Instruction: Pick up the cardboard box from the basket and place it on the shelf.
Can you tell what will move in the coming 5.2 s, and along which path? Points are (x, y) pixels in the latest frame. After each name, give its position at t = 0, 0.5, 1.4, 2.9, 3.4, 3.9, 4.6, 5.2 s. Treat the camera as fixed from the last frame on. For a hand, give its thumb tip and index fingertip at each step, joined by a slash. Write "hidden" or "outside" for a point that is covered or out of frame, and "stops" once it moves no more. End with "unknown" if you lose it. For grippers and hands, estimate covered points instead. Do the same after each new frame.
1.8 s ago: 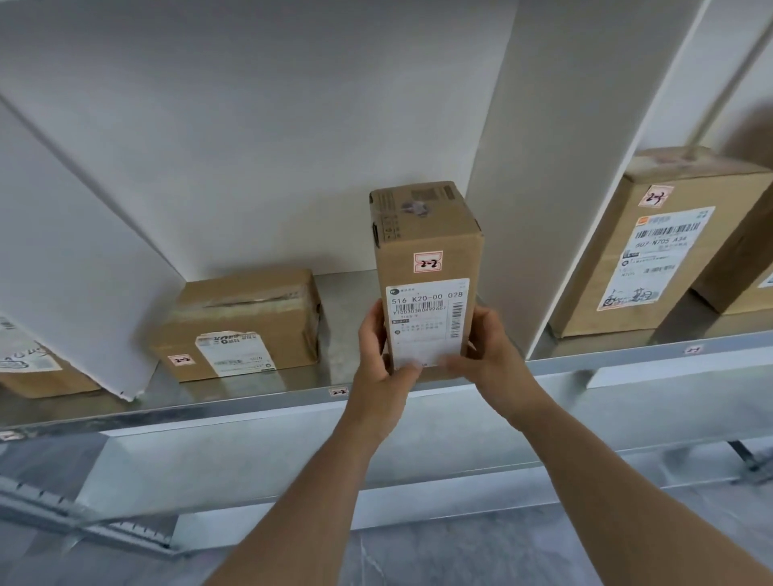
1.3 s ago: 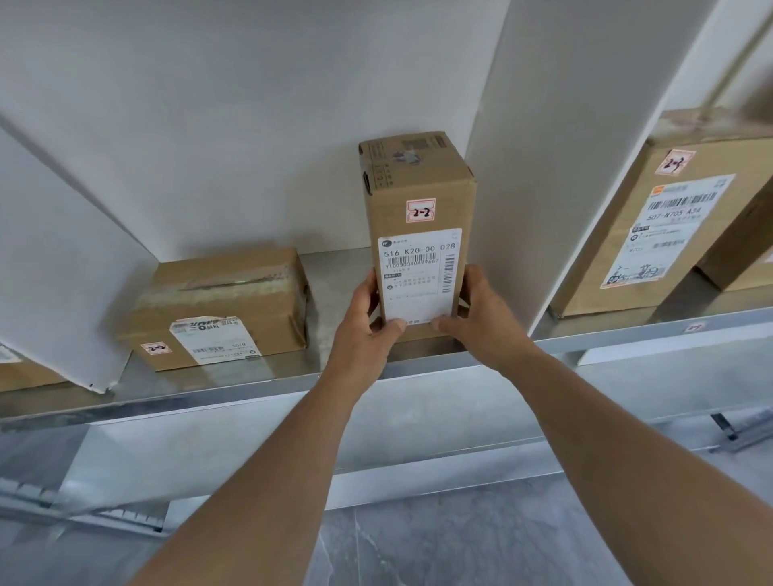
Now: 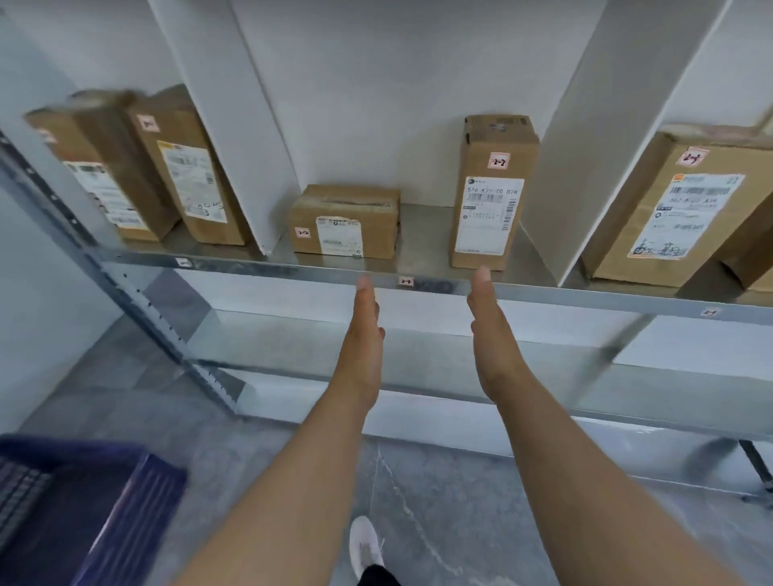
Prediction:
left hand: (364, 277)/(367, 271) (17, 417)/(80, 402) outside outside outside outside outside outside
right hand: (481, 266)/(475, 261) (154, 347)/(170, 339) outside outside outside outside outside outside

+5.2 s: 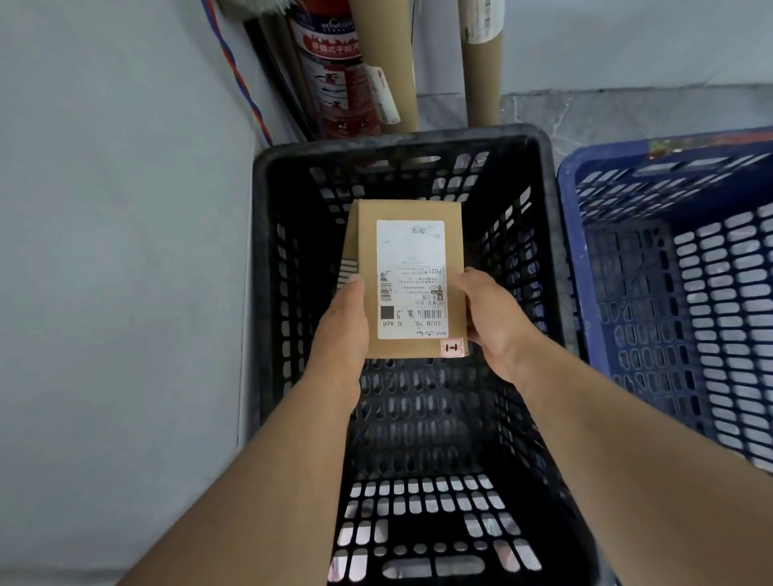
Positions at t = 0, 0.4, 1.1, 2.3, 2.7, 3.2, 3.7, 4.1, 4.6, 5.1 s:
small plain cardboard box with 1-1 sticker: (412, 279) (395, 297) (396, 273) (417, 292) (588, 275) hidden hidden hidden hidden hidden
left hand: (358, 275)/(385, 287) (346, 285)/(336, 293) (367, 309)/(301, 275) (346, 261)/(383, 292) (425, 196)/(516, 275) unknown
right hand: (442, 268)/(438, 270) (468, 265)/(461, 238) (455, 267)/(448, 282) (484, 244)/(426, 282) outside/(577, 246) unknown

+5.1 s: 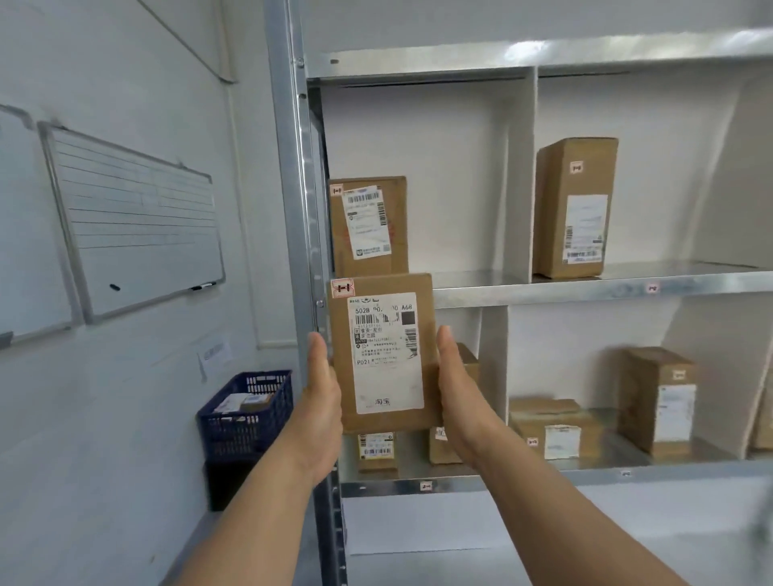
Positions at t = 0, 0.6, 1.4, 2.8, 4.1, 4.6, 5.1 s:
small plain cardboard box with 1-1 sticker: (384, 353) (480, 240) (477, 236) (465, 237) (483, 246) hidden hidden
left hand: (325, 331)/(378, 330) (435, 217)/(469, 216) (454, 222)/(477, 227) (450, 276)/(439, 252) (398, 329)/(379, 322) outside unknown
right hand: (440, 329)/(387, 347) (532, 213)/(478, 232) (505, 221)/(473, 233) (484, 275)/(482, 255) (465, 301)/(460, 293) (266, 481)/(252, 485) outside

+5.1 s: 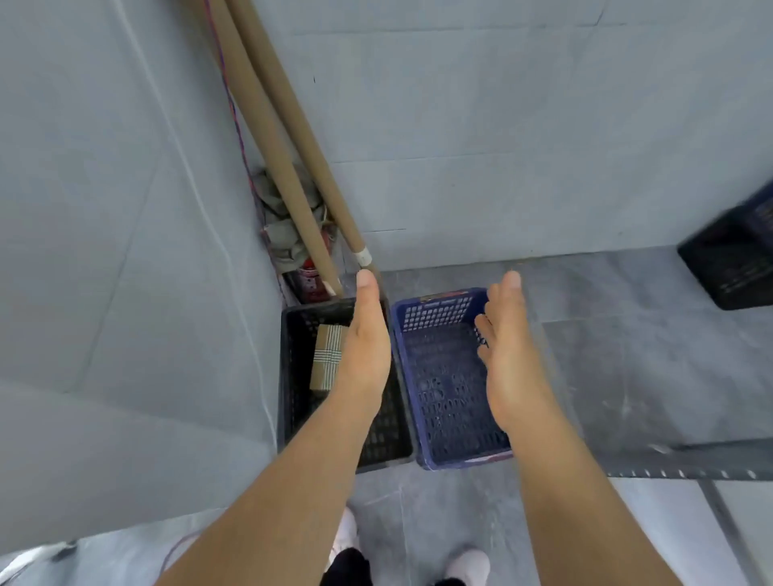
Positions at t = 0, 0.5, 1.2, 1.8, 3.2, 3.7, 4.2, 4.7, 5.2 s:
cardboard box with green striped tape: (329, 356) (329, 356) (329, 356) (342, 360) (347, 392) (348, 394) (349, 399) (360, 398) (356, 400)
left hand: (365, 269)/(369, 274) (320, 315)/(328, 321) (316, 345)/(318, 351) (326, 352)/(335, 358) (333, 380)/(330, 396) (325, 376)/(306, 387) (334, 380)/(322, 388) (332, 385)/(339, 403) (330, 387)/(346, 401)
right hand: (507, 277)/(471, 280) (411, 297)/(394, 310) (361, 341)/(356, 354) (353, 347)/(346, 358) (372, 357)/(364, 373) (375, 361)/(372, 374) (378, 371)/(374, 385) (380, 385)/(366, 398) (377, 385)/(374, 398)

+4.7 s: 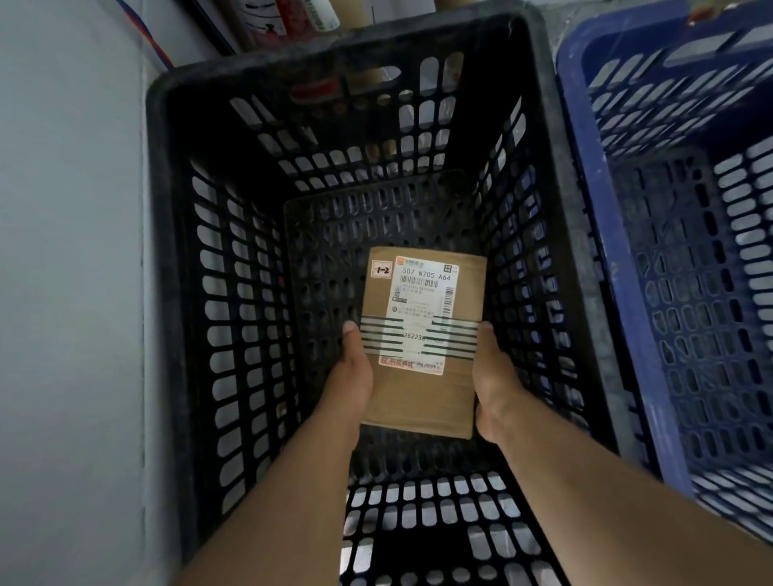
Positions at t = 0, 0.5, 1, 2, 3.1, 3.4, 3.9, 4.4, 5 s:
cardboard box with green striped tape: (422, 341) (413, 346) (406, 343) hidden hidden hidden hidden hidden hidden
left hand: (348, 318)/(369, 351) (341, 324)/(387, 351) (301, 306)/(368, 347) unknown
right hand: (479, 318)/(439, 349) (473, 319)/(457, 343) (494, 285)/(449, 343) unknown

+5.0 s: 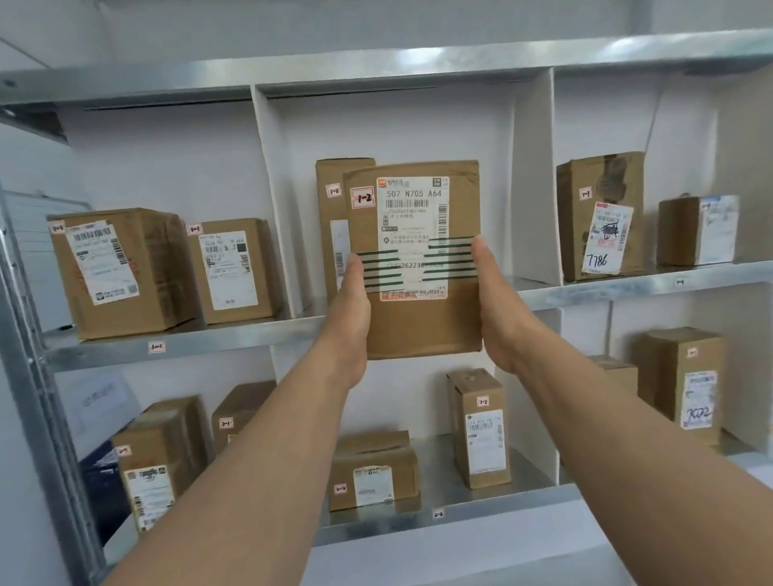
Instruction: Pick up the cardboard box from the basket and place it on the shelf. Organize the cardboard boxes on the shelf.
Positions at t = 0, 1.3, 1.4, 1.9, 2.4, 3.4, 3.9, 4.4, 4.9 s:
cardboard box with green striped tape: (414, 260) (484, 232) (482, 232) (474, 232) (466, 234) (473, 230) stops
left hand: (357, 256)/(398, 264) (466, 227)/(466, 235) (478, 246)/(460, 241) (465, 280)/(448, 254) (457, 279)/(441, 265) (407, 250)/(373, 239) (146, 326)/(85, 324) (87, 300)/(43, 294) (221, 274)/(191, 260)
right hand: (473, 236)/(430, 259) (530, 214)/(499, 226) (509, 238)/(498, 240) (508, 277)/(505, 250) (499, 277)/(495, 254) (454, 243)/(469, 224) (303, 267)/(299, 253) (255, 264)/(263, 249) (328, 262)/(342, 247)

